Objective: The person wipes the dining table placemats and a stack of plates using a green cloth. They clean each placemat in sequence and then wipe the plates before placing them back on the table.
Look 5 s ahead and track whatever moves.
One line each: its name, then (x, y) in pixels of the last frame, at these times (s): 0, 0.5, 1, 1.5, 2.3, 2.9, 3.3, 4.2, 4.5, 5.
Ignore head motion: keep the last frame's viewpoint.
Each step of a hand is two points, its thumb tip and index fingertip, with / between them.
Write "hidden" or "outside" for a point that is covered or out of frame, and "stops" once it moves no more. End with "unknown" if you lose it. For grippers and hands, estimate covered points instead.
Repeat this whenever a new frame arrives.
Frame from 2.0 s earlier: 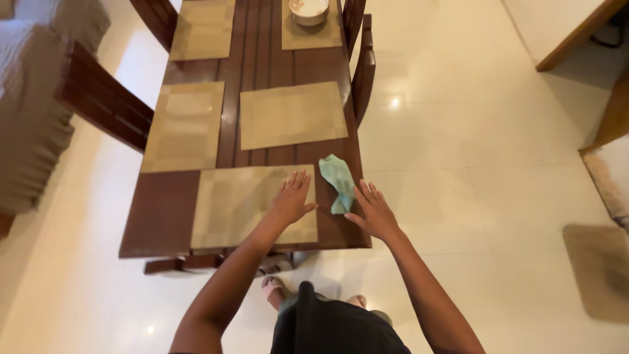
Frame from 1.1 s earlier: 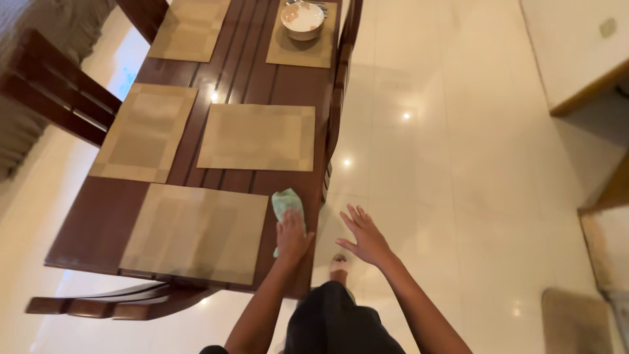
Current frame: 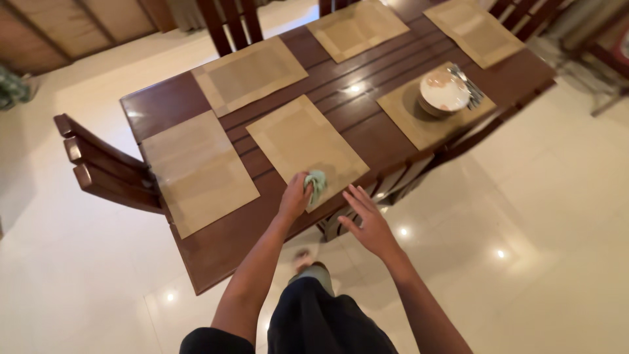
green cloth: (314, 185) (306, 181) (329, 164) (320, 179) (293, 165) (277, 156) (301, 182) (285, 160) (294, 161) (285, 147)
tan woven placemat: (307, 151) (309, 155) (322, 146) (336, 149) (333, 147) (333, 141) stops
left hand: (311, 185)/(308, 172) (304, 192)/(302, 161) (332, 164)/(318, 153) (318, 178)/(308, 167) (308, 165)/(303, 152) (294, 151)/(284, 139) (318, 183)/(312, 166) (300, 152)/(289, 139) (313, 160)/(305, 146) (298, 140)/(286, 129)
right hand: (340, 219)/(345, 193) (359, 151)/(357, 134) (369, 128)/(366, 120) (371, 164)/(362, 151) (323, 161)/(316, 145) (323, 158)/(314, 144) (324, 156)/(314, 143) (325, 152)/(318, 139) stops

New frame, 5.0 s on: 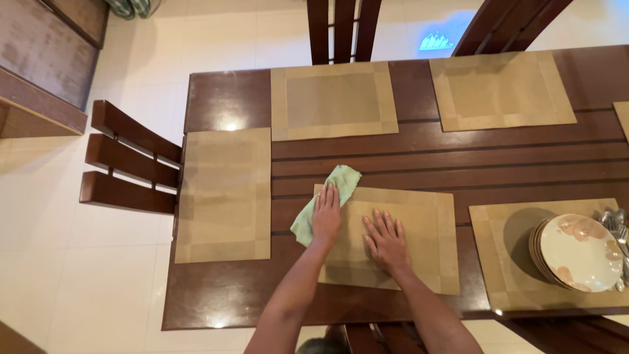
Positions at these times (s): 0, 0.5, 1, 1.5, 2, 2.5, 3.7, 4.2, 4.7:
green cloth: (325, 204) (328, 273) (340, 199) (359, 219) (347, 196) (332, 207) (343, 243) (358, 213) (351, 239)
left hand: (342, 207)/(335, 188) (332, 293)/(341, 274) (360, 215)/(356, 195) (375, 235)/(378, 220) (367, 204)/(362, 186) (352, 214)/(344, 196) (358, 261)/(358, 241) (377, 228)/(377, 209) (365, 255)/(364, 233)
right hand: (367, 238)/(366, 218) (366, 238)/(365, 218) (386, 229)/(390, 208) (392, 239)/(398, 218) stops

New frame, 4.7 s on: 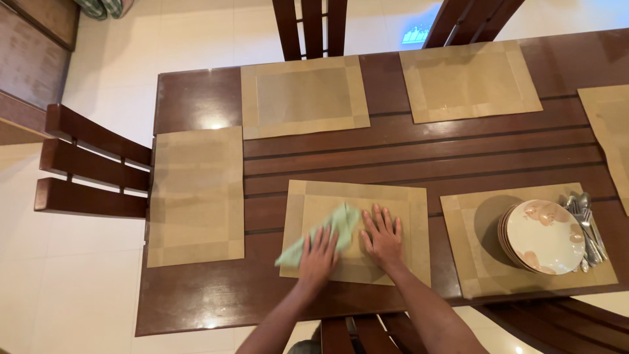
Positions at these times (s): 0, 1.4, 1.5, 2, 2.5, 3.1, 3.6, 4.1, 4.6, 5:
green cloth: (322, 237) (365, 218) (381, 206) (349, 231) (360, 208) (389, 199) (383, 201) (342, 246) (386, 224) (380, 226)
left hand: (337, 253)/(335, 231) (328, 238)/(318, 214) (321, 244)/(309, 221) (317, 247)/(306, 225) (318, 246)/(306, 225) (321, 246)/(304, 223) (319, 246)/(304, 223) (314, 248)/(304, 224) stops
right hand: (363, 232)/(365, 211) (389, 202)/(383, 199) (393, 196)/(385, 193) (343, 243)/(340, 218) (344, 224)/(352, 200) (380, 207)/(380, 188) (384, 216)/(381, 198) (337, 269)/(330, 245) (369, 237)/(371, 216) (373, 247)/(372, 225)

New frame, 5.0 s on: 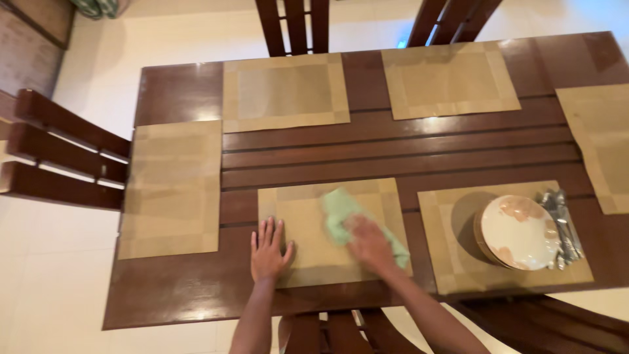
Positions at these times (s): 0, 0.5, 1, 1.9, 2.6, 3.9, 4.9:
green cloth: (357, 223) (317, 255) (383, 206) (318, 241) (336, 229) (372, 195) (317, 249)
right hand: (349, 244)/(349, 222) (303, 281)/(300, 258) (362, 213)/(376, 195) (311, 266)/(305, 243) (324, 252)/(323, 230) (355, 208)/(366, 190) (321, 276)/(310, 257)

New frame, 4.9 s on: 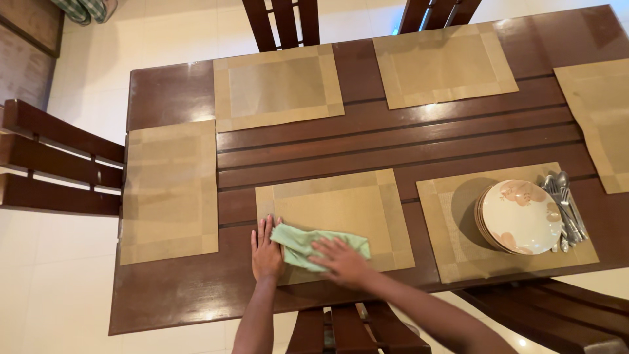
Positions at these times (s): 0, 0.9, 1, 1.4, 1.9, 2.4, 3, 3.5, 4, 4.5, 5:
green cloth: (316, 247) (319, 214) (347, 184) (306, 247) (354, 209) (364, 184) (357, 223) (325, 254) (373, 210) (400, 218) (410, 232)
right hand: (323, 274)/(310, 255) (328, 237)/(325, 217) (344, 208)/(345, 189) (310, 273)/(297, 253) (340, 232)/(346, 214) (361, 207)/(365, 189) (369, 244)/(356, 226) (343, 273)/(324, 264) (369, 232)/(370, 218) (409, 221)/(404, 215) (423, 232)/(416, 221)

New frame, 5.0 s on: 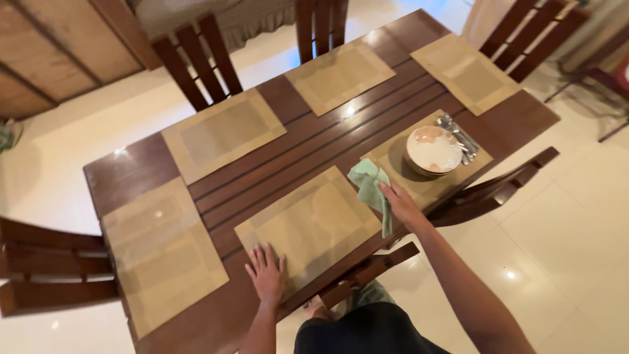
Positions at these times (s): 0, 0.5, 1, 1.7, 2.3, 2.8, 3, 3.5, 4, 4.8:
green cloth: (374, 189) (377, 193) (400, 186) (492, 184) (417, 150) (416, 157) (423, 159) (431, 163) (444, 135) (456, 168)
white plate with peach floral pattern: (433, 149) (433, 149) (433, 149) (433, 149) (433, 149) (417, 159) (414, 157) (415, 146) (425, 155) (425, 162)
left hand: (283, 254)/(266, 241) (286, 234)/(274, 220) (409, 204)/(388, 186) (479, 192)/(479, 185) (414, 149)/(407, 147) (413, 156)/(404, 154) (421, 160)/(411, 159) (436, 163)/(423, 163) (471, 131)/(450, 118) (491, 181)/(466, 172)
right hand: (381, 183)/(374, 180) (381, 199)/(377, 195) (406, 231)/(401, 204) (516, 215)/(505, 195) (471, 135)/(472, 134) (435, 148)/(437, 141) (432, 145)/(431, 139) (432, 126)/(424, 121) (460, 122)/(443, 121) (464, 135)/(445, 148)

